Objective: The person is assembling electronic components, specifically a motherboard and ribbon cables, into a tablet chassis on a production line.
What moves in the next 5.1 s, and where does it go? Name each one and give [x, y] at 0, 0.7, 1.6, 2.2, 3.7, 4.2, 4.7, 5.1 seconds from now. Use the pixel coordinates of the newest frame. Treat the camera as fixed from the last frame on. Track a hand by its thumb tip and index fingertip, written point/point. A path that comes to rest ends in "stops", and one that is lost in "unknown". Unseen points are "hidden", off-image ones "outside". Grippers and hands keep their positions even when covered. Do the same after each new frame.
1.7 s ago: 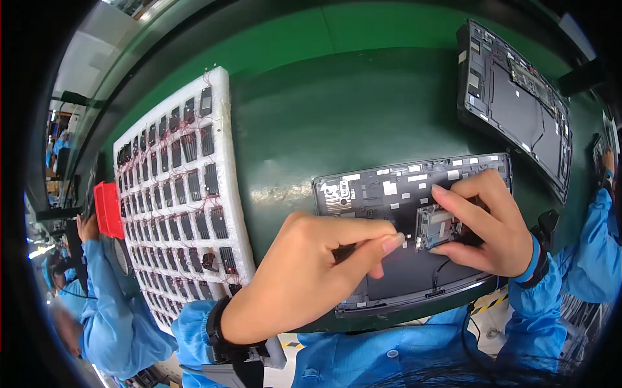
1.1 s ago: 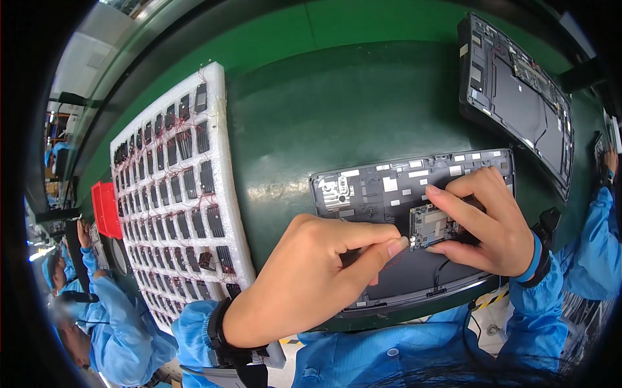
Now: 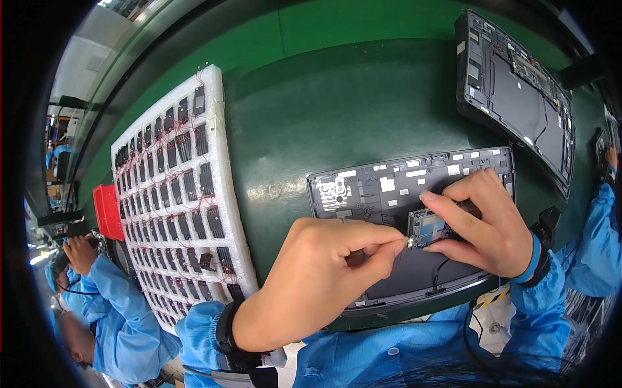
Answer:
blue motherboard with metal shield: [434, 225] [440, 212] [419, 221] [448, 195] [442, 195] [435, 188] stops
left hand: [389, 250]/[394, 242] [394, 230]/[396, 215] [397, 223]/[403, 215] [392, 210]/[382, 196] [393, 198]/[377, 189] [379, 197]/[369, 190] [375, 195]/[368, 178] [377, 197]/[380, 177]
right hand: [437, 252]/[424, 196] [438, 240]/[432, 184] [420, 240]/[402, 196] [485, 223]/[520, 147] [477, 220]/[479, 196] [480, 209]/[487, 180] [483, 207]/[485, 176] [486, 205]/[483, 172]

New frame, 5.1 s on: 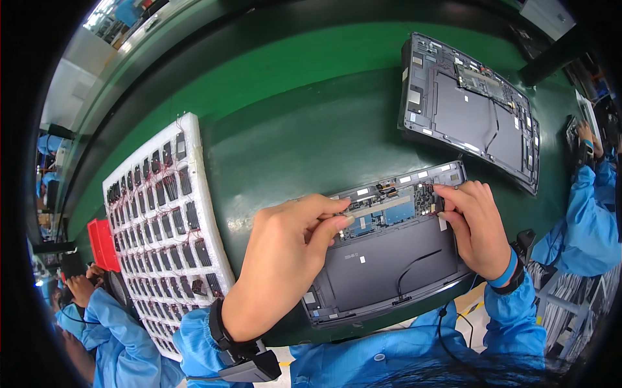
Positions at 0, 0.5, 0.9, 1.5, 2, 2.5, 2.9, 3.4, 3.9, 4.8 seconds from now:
left hand: [337, 222]/[339, 204] [338, 221]/[341, 205] [340, 225]/[339, 211] [345, 225]/[358, 202] [341, 229]/[352, 214] [344, 224]/[351, 209] [345, 221]/[353, 208] [348, 228]/[355, 214] [343, 224]/[351, 208] [344, 220]/[350, 208]
right hand: [446, 216]/[436, 187] [446, 225]/[442, 202] [448, 220]/[443, 204] [444, 225]/[443, 210] [438, 230]/[447, 217] [441, 232]/[431, 212] [443, 228]/[444, 210] [436, 236]/[446, 217] [454, 228]/[444, 213] [447, 227]/[448, 216]

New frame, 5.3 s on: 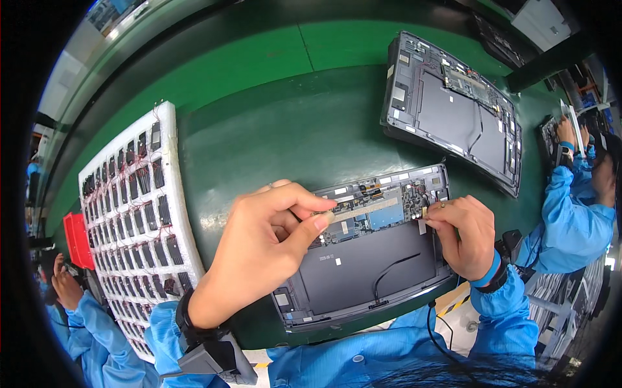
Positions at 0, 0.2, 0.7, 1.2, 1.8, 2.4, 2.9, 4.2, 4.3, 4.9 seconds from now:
dark gray tablet chassis: [359, 245] [359, 245] [359, 245] [359, 245] [359, 245] [359, 245] [359, 245] [359, 245] [355, 253] [241, 70]
blue motherboard with metal shield: [373, 213] [373, 213] [375, 214] [375, 210] [374, 207] [375, 210] [366, 213] [230, 39] stops
left hand: [324, 221]/[329, 207] [321, 222]/[328, 210] [321, 221]/[329, 208] [323, 221]/[332, 203] [324, 214]/[331, 194] [326, 226]/[327, 205] [337, 267]/[346, 225] [278, 314]/[235, 274] [298, 313]/[274, 275] [157, 98]/[167, 85]
right hand: [428, 223]/[434, 213] [420, 223]/[428, 213] [421, 224]/[415, 198] [415, 217]/[410, 180] [414, 212]/[408, 180] [414, 217]/[406, 183] [400, 245]/[396, 223] [442, 257]/[459, 205] [430, 267]/[443, 218] [507, 107]/[502, 81]

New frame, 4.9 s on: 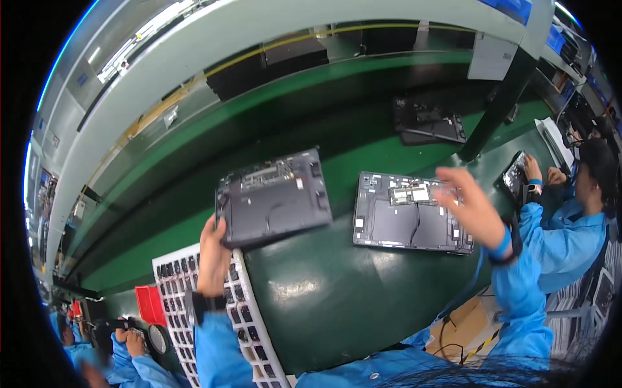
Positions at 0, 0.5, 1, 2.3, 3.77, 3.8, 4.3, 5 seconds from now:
dark gray tablet chassis: [272, 198] [198, 241] stops
stacked dark gray tablet chassis: [428, 120] [428, 122] [421, 123] [330, 297] [304, 307] stops
small wire with white connector: hidden hidden hidden hidden [298, 338] [297, 339] [303, 337] [316, 351]
left hand: [221, 219]/[225, 209] [251, 156]/[229, 147] [399, 133]/[388, 134] [303, 352]/[287, 337] [299, 347]/[290, 333] [300, 347]/[291, 333] [298, 340]/[294, 335] [317, 355]/[306, 349]
right hand: [435, 199]/[439, 172] [445, 134]/[459, 130] [448, 136]/[459, 136] [400, 303]/[401, 273] [304, 340]/[300, 338] [304, 340]/[300, 338] [322, 325]/[310, 313] [317, 346]/[313, 346]

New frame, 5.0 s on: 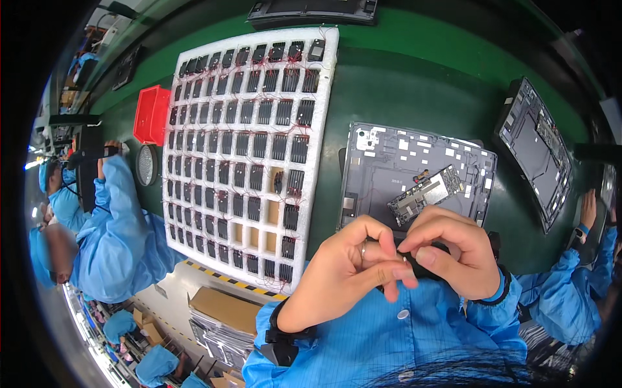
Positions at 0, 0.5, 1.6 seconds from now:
small wire with white connector: [404, 258] [414, 269] [382, 204]
left hand: [398, 264]/[386, 248] [403, 268]/[414, 256] [367, 208]/[366, 204]
right hand: [416, 252]/[405, 249] [416, 262]/[409, 261] [446, 215]/[444, 180]

